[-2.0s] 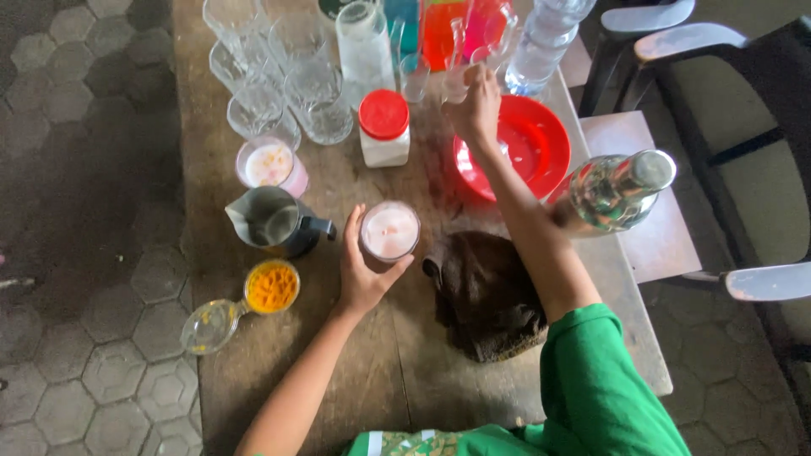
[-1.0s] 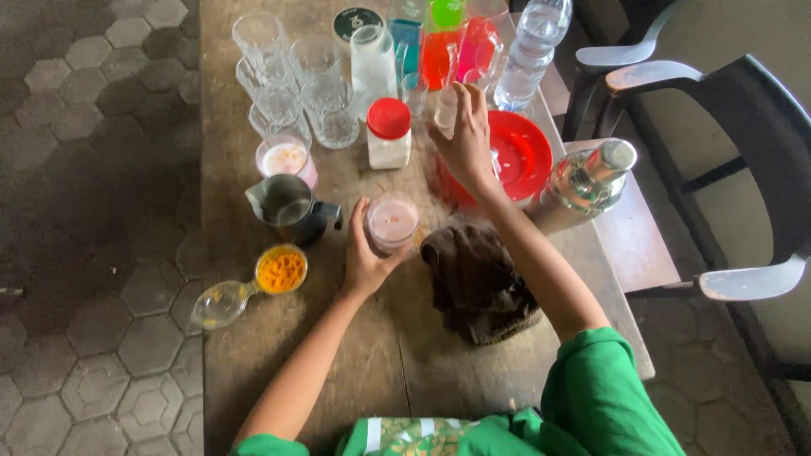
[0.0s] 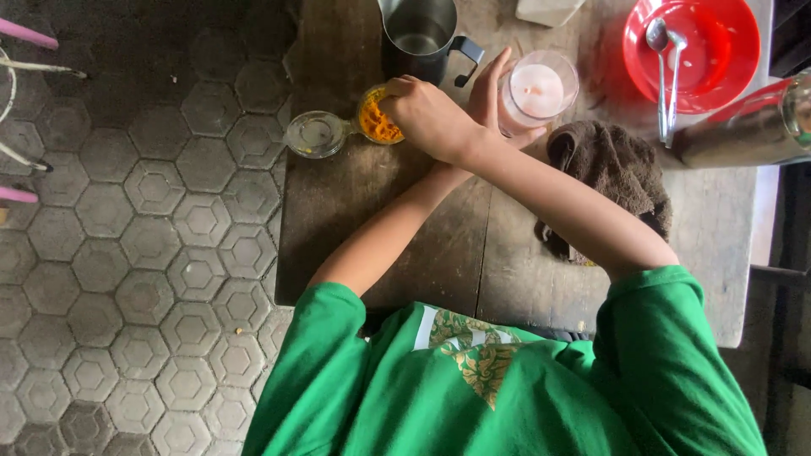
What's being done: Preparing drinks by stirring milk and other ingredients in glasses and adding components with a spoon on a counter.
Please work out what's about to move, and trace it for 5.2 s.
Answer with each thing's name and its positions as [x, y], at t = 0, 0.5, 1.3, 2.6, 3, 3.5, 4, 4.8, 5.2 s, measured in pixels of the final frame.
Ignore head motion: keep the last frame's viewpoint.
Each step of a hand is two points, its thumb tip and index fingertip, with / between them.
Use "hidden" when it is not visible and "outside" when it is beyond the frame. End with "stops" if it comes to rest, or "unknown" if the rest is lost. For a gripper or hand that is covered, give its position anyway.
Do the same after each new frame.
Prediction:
glass of pale pink milk: [536, 92] [536, 100] [537, 101] [524, 99] stops
right hand: [408, 107]/[405, 120] [399, 116]/[394, 131] [400, 121]/[391, 135] [555, 69]/[546, 73] [550, 77]/[537, 86] [582, 81]/[568, 86] [568, 67]/[553, 78] [555, 71]/[545, 79] [581, 67]/[587, 74]

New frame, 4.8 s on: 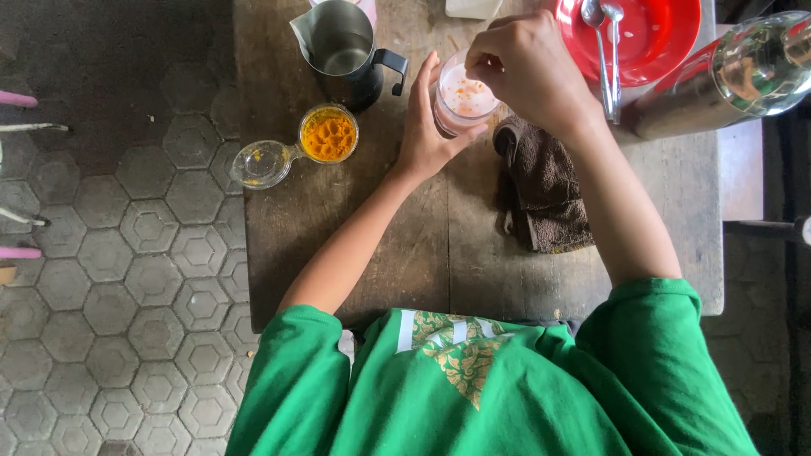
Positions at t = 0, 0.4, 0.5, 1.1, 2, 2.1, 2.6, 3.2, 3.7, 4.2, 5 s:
left hand: [485, 127]/[430, 57] [484, 127]/[430, 57] [484, 127]/[430, 57] [485, 127]/[431, 58] [487, 132]/[436, 61] [486, 129]/[435, 59] [486, 130]/[436, 59] [480, 130]/[432, 61] [484, 127]/[432, 58] [484, 128]/[432, 59] [426, 154]/[389, 115]
right hand: [485, 65]/[475, 74] [512, 56]/[516, 63] [506, 54]/[500, 65] [512, 65]/[496, 78] [332, 131]/[347, 131] [322, 133]/[345, 134] [337, 132]/[334, 139] [470, 154]/[448, 126] [537, 162]/[557, 173] [554, 179]/[561, 175] [389, 78]/[393, 45]

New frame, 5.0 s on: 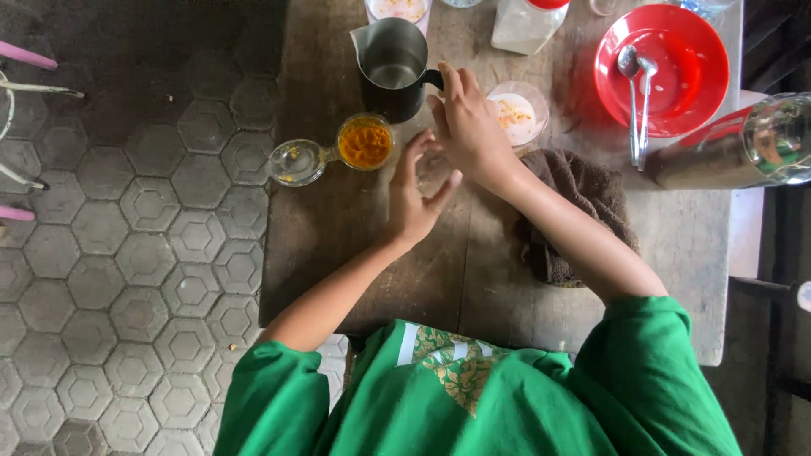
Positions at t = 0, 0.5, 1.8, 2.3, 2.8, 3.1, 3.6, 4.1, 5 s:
glass of pale pink milk: [514, 117] [514, 117] [514, 117] [510, 115] [499, 102] [475, 87] [435, 72] [422, 70] [422, 69]
glass of pink milk: [398, 11] [398, 11] [398, 11] outside [397, 1] outside stops
metal milk pitcher: [393, 67] [411, 86] [467, 169] stops
left hand: [459, 173]/[429, 131] [419, 153]/[403, 132] [418, 87]/[413, 63] [412, 18]/outside [422, 1]/outside outside outside outside outside
right hand: [432, 96]/[440, 66] [439, 126]/[440, 112] [531, 150]/[569, 94] [479, 148]/[554, 52] [467, 134]/[541, 35] [455, 126]/[510, 20] [424, 115]/[463, 5] [430, 121]/[454, 4] [465, 9]/outside

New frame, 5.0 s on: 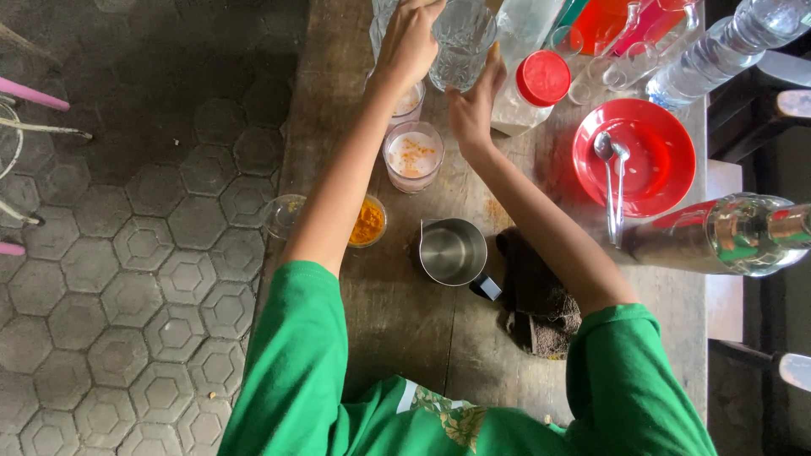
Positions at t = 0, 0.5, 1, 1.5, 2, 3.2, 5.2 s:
empty patterned glass: [461, 53] [461, 72] [461, 90] [465, 117] [452, 123] stops
empty patterned glass: hidden hidden [453, 26] [453, 26] [453, 26] [445, 43] [403, 60]
left hand: [419, 28]/outside [416, 38]/[420, 36] [426, 42]/[434, 54] [422, 65]/[439, 86] [431, 63]/[442, 81] outside/[441, 14] outside
right hand: [453, 94]/[498, 42] [439, 87]/[505, 38] [431, 102]/[494, 54] [448, 149]/[498, 83] [478, 100]/[492, 49] [467, 24]/[457, 27] [465, 1]/[475, 10]

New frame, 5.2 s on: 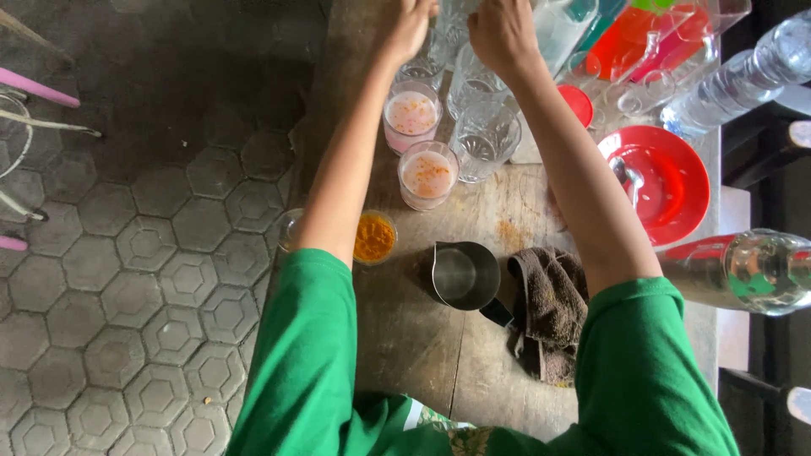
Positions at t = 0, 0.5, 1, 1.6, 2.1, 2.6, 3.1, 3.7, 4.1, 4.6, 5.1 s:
glass of pale pink milk: [427, 175] [427, 175] [427, 175] [427, 175] [427, 175] [427, 175] [427, 175] [416, 173] [401, 147] [391, 116] [392, 104]
glass of pink milk: [411, 117] [411, 117] [411, 117] [411, 117] [411, 117] [399, 104] [402, 86] [403, 58] [403, 55] [403, 43] [403, 43]
empty patterned glass: [422, 66] [422, 66] [407, 50] [416, 19] [411, 8] [412, 8] [412, 8] [412, 8] [412, 8] [412, 8] hidden
empty patterned glass: [459, 32] [461, 21] [471, 4] stops
left hand: outside/[434, 9] [423, 10]/outside [395, 43]/[395, 34] [396, 7]/outside [379, 50]/[386, 17] [402, 144]/[398, 76] [399, 124]/[393, 46] [398, 99]/[377, 26] [389, 94]/[381, 27] [347, 34]/[361, 31] [344, 41]/[371, 36]
right hand: [490, 14]/[500, 24] [483, 11]/[490, 21] [438, 65]/[434, 65] [448, 15]/[445, 19] [424, 39]/[434, 34] [394, 130]/[413, 64] [396, 101]/[411, 17] [431, 199]/[394, 134] [410, 174]/[389, 103] [396, 141]/[389, 67] [393, 132]/[399, 59]

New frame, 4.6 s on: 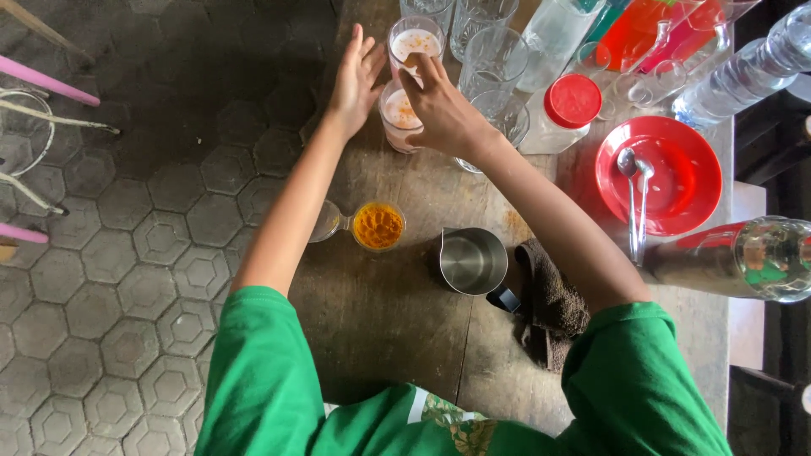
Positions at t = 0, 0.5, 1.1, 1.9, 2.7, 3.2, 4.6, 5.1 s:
metal milk pitcher: [473, 260] [473, 260] [473, 260] [473, 260] [473, 260] [473, 260] [458, 208] [418, 164]
empty patterned glass: [498, 127] [498, 127] [486, 140] [479, 124] [465, 114] [472, 123] stops
left hand: [360, 38]/[373, 34] [358, 45]/[383, 39] [365, 55]/[370, 38] [369, 51]/[388, 43] [370, 50]/[389, 42] [358, 54]/[360, 43] [361, 217]/[358, 182] [366, 219]/[362, 180]
right hand: [408, 143]/[401, 70] [405, 134]/[411, 61] [461, 159]/[519, 79] [451, 139]/[515, 66] [437, 128]/[502, 55] [483, 175]/[497, 144] [480, 236]/[486, 258] [448, 181]/[462, 205]

